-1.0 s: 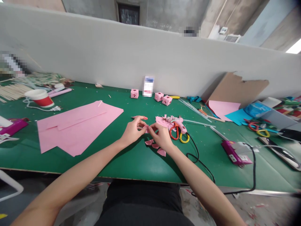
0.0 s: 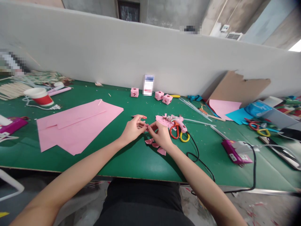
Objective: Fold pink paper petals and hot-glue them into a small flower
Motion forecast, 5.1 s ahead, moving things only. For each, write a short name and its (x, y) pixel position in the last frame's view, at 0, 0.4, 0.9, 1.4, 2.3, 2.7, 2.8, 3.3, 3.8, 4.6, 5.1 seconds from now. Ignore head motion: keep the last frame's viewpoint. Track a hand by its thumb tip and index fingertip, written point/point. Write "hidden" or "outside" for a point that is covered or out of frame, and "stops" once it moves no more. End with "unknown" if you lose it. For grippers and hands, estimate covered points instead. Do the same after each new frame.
pink hot glue gun: (177, 121) (177, 121) (177, 121) (177, 121) (177, 115) (171, 117) (170, 118) (167, 120) stops
thin pink paper strip: hidden hidden hidden hidden (163, 109) (154, 115) (152, 116) (148, 120) stops
right hand: (148, 127)/(149, 129) (149, 126)/(150, 129) (159, 121)/(160, 124) (175, 125)/(184, 128) (175, 121)/(182, 118) (168, 123)/(174, 121) (167, 124)/(174, 122) (166, 127)/(172, 123) stops

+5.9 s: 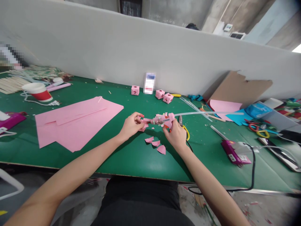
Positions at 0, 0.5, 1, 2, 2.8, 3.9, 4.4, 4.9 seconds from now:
pink hot glue gun: (166, 119) (167, 119) (167, 118) (166, 119) (174, 119) (177, 121) stops
thin pink paper strip: (147, 120) (149, 119) (148, 119) (151, 127) (151, 127) hidden hidden hidden
left hand: (145, 124)/(143, 118) (146, 123)/(143, 118) (146, 124)/(144, 118) (146, 123)/(144, 118) (146, 121)/(144, 116) (151, 127)/(149, 120) stops
right hand: (166, 126)/(171, 122) (167, 125)/(171, 123) (166, 125)/(171, 123) (166, 126)/(171, 124) (173, 121)/(178, 121) (153, 126)/(152, 127) (151, 128)/(150, 128) (150, 126)/(150, 128)

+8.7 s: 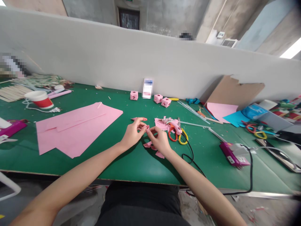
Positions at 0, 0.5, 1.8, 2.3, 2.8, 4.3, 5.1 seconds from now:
small pink folded paper flower: (146, 128) (147, 129) (147, 133) (148, 134) (148, 134) (144, 127) (142, 124)
pink hot glue gun: (174, 124) (174, 124) (174, 124) (174, 124) (174, 124) (174, 124) (171, 116)
left hand: (148, 127)/(147, 121) (148, 128)/(147, 121) (149, 132)/(148, 124) (151, 134)/(150, 125) (150, 134)/(150, 125) (145, 127)/(142, 121) (142, 124)/(140, 119)
right hand: (147, 130)/(147, 133) (150, 130)/(149, 132) (148, 131)/(146, 130) (149, 130)/(149, 132) (149, 129)/(150, 132) (170, 128)/(181, 128) (169, 121)/(174, 121)

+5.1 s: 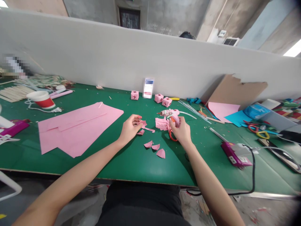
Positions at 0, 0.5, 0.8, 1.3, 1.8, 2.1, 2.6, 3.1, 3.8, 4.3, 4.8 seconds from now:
small pink folded paper flower: (142, 124) (148, 127) (149, 129) (141, 123) stops
pink hot glue gun: (172, 116) (166, 118) (164, 118) (167, 116) (164, 119) stops
left hand: (143, 124)/(141, 119) (148, 126)/(145, 120) (150, 128)/(146, 122) (143, 122)/(139, 116) stops
right hand: (170, 120)/(175, 120) (155, 126)/(162, 126) (153, 128)/(159, 127) (163, 122)/(169, 124) (163, 125)/(167, 126) stops

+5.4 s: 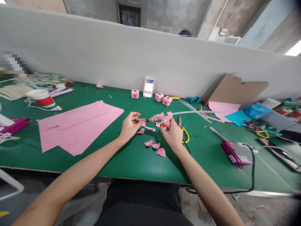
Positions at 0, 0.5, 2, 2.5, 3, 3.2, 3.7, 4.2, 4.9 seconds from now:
pink hot glue gun: (163, 119) (163, 119) (178, 121) stops
right hand: (162, 124)/(167, 125) (162, 125)/(167, 125) (175, 123)/(183, 125) unknown

